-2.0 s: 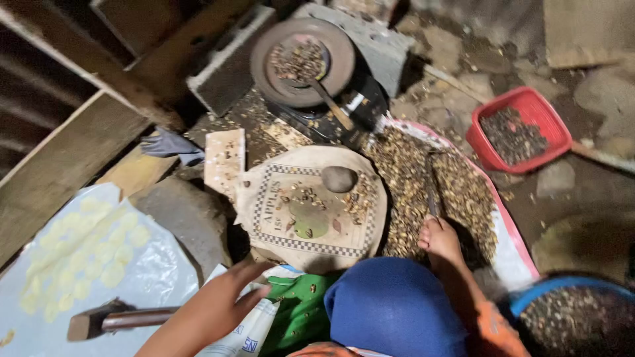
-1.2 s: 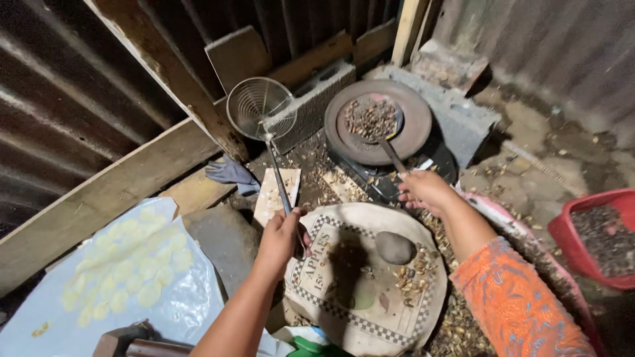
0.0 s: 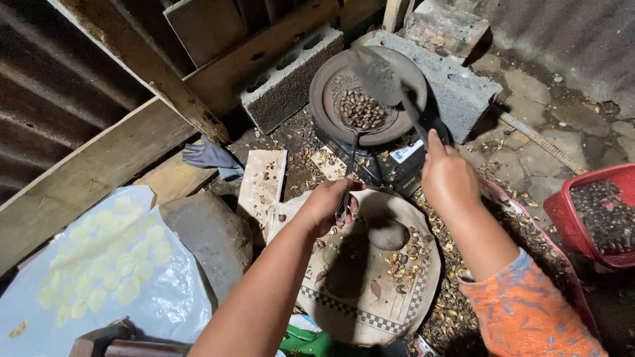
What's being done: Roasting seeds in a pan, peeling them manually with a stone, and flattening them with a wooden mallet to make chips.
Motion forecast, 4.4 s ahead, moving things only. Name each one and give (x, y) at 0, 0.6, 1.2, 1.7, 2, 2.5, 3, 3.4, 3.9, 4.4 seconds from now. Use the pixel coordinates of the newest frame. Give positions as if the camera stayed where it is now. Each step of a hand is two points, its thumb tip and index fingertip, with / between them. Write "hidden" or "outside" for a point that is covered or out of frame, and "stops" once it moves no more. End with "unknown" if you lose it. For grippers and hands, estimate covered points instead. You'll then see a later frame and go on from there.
long-handled wire strainer: (357, 134) (365, 142) (389, 136) (404, 106) (392, 119) (394, 129) stops
perforated metal spatula: (402, 96) (511, 226) (527, 216) stops
rounded grey stone: (387, 234) (387, 234) (387, 234) (387, 234) (387, 234) (387, 234) (387, 234) (387, 234) (389, 247) (355, 285)
batch of brown roasted seeds: (362, 109) (369, 119) (379, 111) (388, 75) (375, 89) (370, 119) stops
left hand: (351, 177)/(358, 188) (348, 253)/(354, 259) (335, 247)/(337, 246) (384, 287)/(384, 300) (352, 251)/(363, 244) (328, 235)/(338, 229) (323, 237)/(331, 231) (323, 206)/(337, 203) (366, 259)/(366, 254) (358, 282)/(348, 271)
right hand: (434, 155)/(435, 132) (484, 253)/(496, 240) (429, 199)/(425, 178) (461, 188)/(455, 162) (452, 193)/(445, 169) (436, 134)/(439, 132) (357, 111)/(374, 102) (387, 104)/(389, 107) (395, 266)/(387, 232) (376, 290)/(375, 261)

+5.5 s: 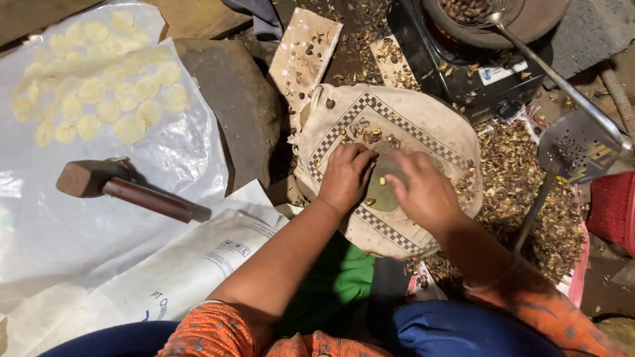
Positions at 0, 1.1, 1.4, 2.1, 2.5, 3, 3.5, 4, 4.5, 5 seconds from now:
rounded grey stone: (395, 169) (389, 163) (379, 163) (381, 160) (389, 157) (382, 154) (384, 150) (382, 164) (383, 153) (361, 158)
left hand: (372, 166)/(373, 156) (369, 165)/(366, 160) (359, 173)/(354, 150) (361, 165)/(362, 145) (358, 161)/(358, 154) (355, 166)/(354, 147) (350, 165)/(349, 152) (361, 165)/(355, 159) (353, 163)/(353, 151) (345, 167)/(342, 150)
right hand: (388, 178)/(389, 152) (389, 182)/(386, 156) (375, 175)/(373, 151) (377, 174)/(371, 148) (383, 167)/(383, 142) (379, 161)/(380, 133) (378, 159)/(381, 138) (379, 174)/(374, 148) (377, 160)/(383, 138) (360, 170)/(354, 145)

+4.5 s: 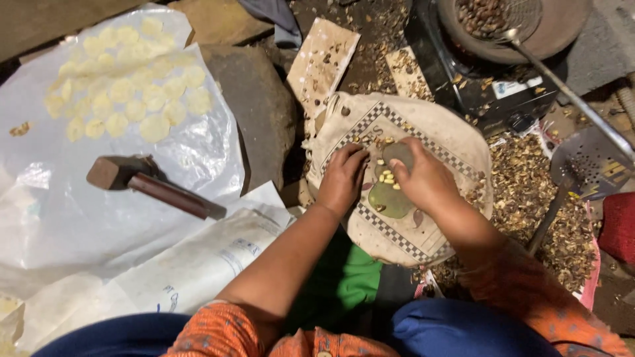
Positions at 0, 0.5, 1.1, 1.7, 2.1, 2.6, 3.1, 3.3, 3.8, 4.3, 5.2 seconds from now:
rounded grey stone: (399, 158) (377, 161) (382, 155) (378, 159) (438, 154) (445, 143) stops
handful of pale peeled kernels: (388, 178) (388, 178) (388, 178) (388, 178) (388, 178) (388, 178) (388, 178) (395, 175) (379, 178) (338, 163) (404, 171)
left hand: (368, 166)/(369, 154) (360, 170)/(358, 153) (348, 175)/(349, 148) (360, 180)/(355, 147) (335, 177)/(341, 144) (374, 209)/(378, 201) (370, 171)/(373, 168) (367, 179)/(372, 174) (364, 161)/(380, 167) (335, 150)/(343, 150) (381, 161)/(377, 143)
right hand: (392, 165)/(399, 143) (375, 174)/(370, 149) (380, 166)/(380, 138) (370, 172)/(367, 148) (429, 174)/(429, 143) (405, 189)/(409, 184) (421, 182)/(416, 176) (406, 183)/(402, 175) (399, 184)/(396, 170) (396, 189)/(389, 185) (402, 153)/(396, 156)

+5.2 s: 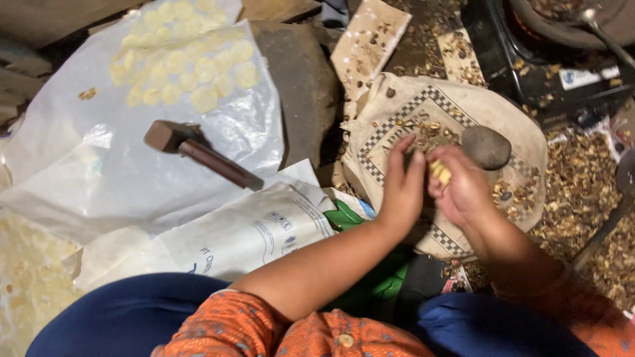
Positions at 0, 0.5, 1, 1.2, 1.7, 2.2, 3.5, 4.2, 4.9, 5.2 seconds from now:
brown mallet: (189, 146) (189, 146) (189, 146) (189, 146) (189, 146) (189, 146) (201, 80) (177, 57) (193, 79) (119, 50)
handful of pale peeled kernels: (440, 173) outside hidden hidden hidden hidden hidden hidden hidden hidden
left hand: (421, 155)/(417, 138) outside (179, 123)/(177, 119) (180, 127)/(174, 123) (208, 128)/(195, 117) (212, 130)/(204, 119) (207, 113)/(206, 107) (197, 127)/(181, 115) (196, 121)/(194, 118) (203, 111)/(197, 109)
right hand: (441, 152)/(434, 155) outside (362, 171)/(362, 157) (364, 178)/(361, 160) (363, 155)/(371, 149) (218, 99)/(226, 99) (215, 98)/(238, 91) (197, 76)/(223, 66) (208, 93)/(231, 86) (156, 71)/(175, 75)

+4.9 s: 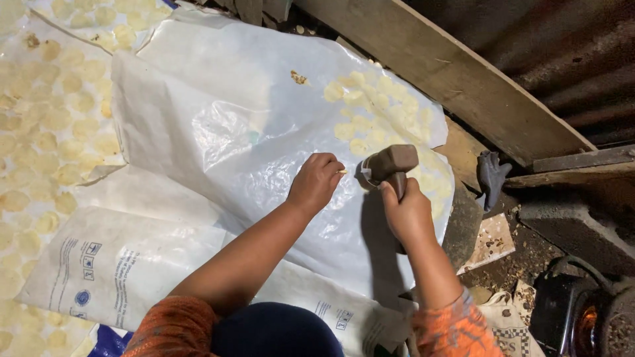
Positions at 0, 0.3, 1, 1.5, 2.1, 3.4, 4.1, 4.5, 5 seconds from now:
brown mallet: (394, 172) (432, 156) (435, 139) (379, 154) (366, 161) (354, 140) (419, 122) (359, 161) (351, 160)
left hand: (340, 176)/(341, 171) (348, 170)/(347, 166) (346, 164)/(354, 148) (340, 174)/(339, 152) (324, 166)/(325, 161) (319, 167)/(317, 151) (322, 165)/(322, 159) (309, 173)/(315, 164) (307, 166)/(314, 157)
right hand: (384, 184)/(398, 192) (413, 173)/(416, 186) (419, 155)/(423, 170) (375, 163)/(386, 173) (359, 174)/(373, 180) (346, 157)/(365, 159) (402, 139)/(407, 147) (353, 176)/(366, 184) (343, 176)/(363, 179)

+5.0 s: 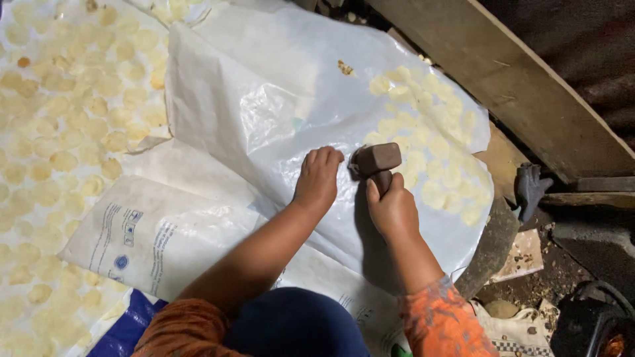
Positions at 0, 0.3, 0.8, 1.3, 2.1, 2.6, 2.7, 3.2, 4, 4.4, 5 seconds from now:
brown mallet: (380, 169) (404, 155) (458, 146) (389, 167) (411, 270) (413, 260) stops
left hand: (334, 167)/(342, 159) (328, 179)/(330, 174) (351, 171)/(349, 174) (340, 163)/(342, 159) (348, 201)/(336, 147) (334, 196)/(335, 129) (300, 203)/(311, 143) (435, 235)/(453, 223) (328, 292)/(336, 287) unknown
right hand: (369, 183)/(388, 188) (385, 172)/(403, 181) (432, 166)/(438, 173) (378, 179)/(394, 191) (396, 281)/(404, 282) (421, 323)/(437, 317) outside outside outside (560, 347)/(565, 356) outside

